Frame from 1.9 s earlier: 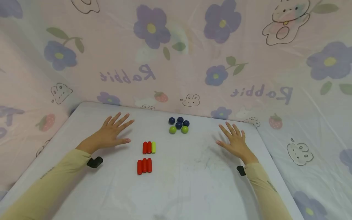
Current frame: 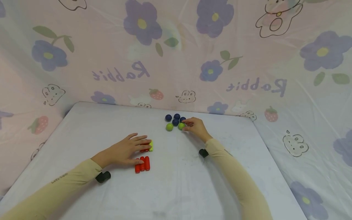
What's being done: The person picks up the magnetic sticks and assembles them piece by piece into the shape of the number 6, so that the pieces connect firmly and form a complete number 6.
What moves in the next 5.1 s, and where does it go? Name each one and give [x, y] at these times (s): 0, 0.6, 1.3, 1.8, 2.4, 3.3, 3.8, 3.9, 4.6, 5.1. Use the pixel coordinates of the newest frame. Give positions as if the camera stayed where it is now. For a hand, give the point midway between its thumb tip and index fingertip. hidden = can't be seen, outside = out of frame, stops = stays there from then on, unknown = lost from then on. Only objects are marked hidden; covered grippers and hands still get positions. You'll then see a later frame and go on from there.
green magnetic ball: [181, 126] [181, 126] [181, 126] [184, 128] [187, 133] [188, 141] stops
left hand: [148, 155] [148, 155] [148, 156] [149, 156] [149, 156] [149, 155] [150, 152] [150, 151] [153, 147] [156, 146]
right hand: [184, 126] [183, 125] [183, 126] [186, 127] [188, 134] [189, 141] stops

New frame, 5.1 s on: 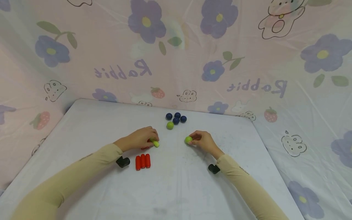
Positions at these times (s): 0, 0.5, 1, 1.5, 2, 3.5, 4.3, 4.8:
lime green magnetic stick: [155, 143] [156, 142] [157, 142] [161, 141] [166, 139] [181, 139] stops
left hand: [157, 144] [158, 144] [159, 144] [163, 143] [168, 142] [183, 141] [183, 140] [178, 126]

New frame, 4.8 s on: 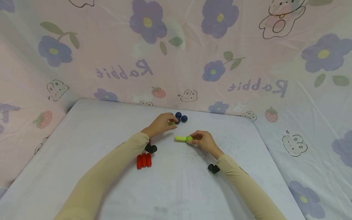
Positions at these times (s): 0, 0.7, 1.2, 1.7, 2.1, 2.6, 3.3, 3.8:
green magnetic ball: [171, 124] [171, 125] [171, 124] [171, 125] [171, 127] [170, 132] [172, 138] [172, 138]
left hand: [178, 125] [174, 124] [174, 125] [174, 125] [173, 128] [172, 134] [174, 139] [174, 139]

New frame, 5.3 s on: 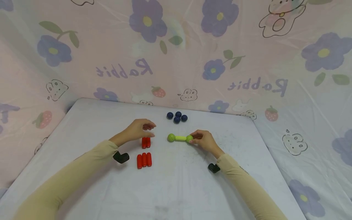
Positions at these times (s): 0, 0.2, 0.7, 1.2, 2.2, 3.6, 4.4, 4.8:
red magnetic stick: [149, 142] [149, 142] [149, 142] [148, 142] [150, 141] [166, 143] [170, 147] [171, 147]
left hand: [155, 132] [153, 134] [150, 138] [150, 141] [152, 141] [169, 140] [172, 144] [172, 144]

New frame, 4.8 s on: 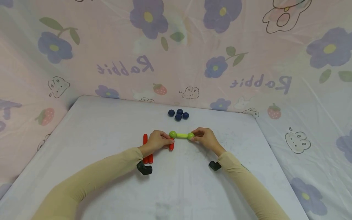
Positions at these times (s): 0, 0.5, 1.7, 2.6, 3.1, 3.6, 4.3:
right hand: [192, 137] [192, 137] [193, 137] [193, 136] [193, 121] [191, 111] [188, 113]

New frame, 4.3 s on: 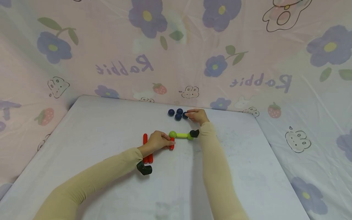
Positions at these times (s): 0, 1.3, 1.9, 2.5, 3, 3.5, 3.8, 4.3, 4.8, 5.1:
dark blue magnetic ball: [185, 115] [186, 113] [187, 110] [181, 128] [173, 149] [172, 155] [171, 156] [172, 153] stops
right hand: [188, 113] [189, 111] [189, 108] [183, 128] [176, 149] [173, 155] stops

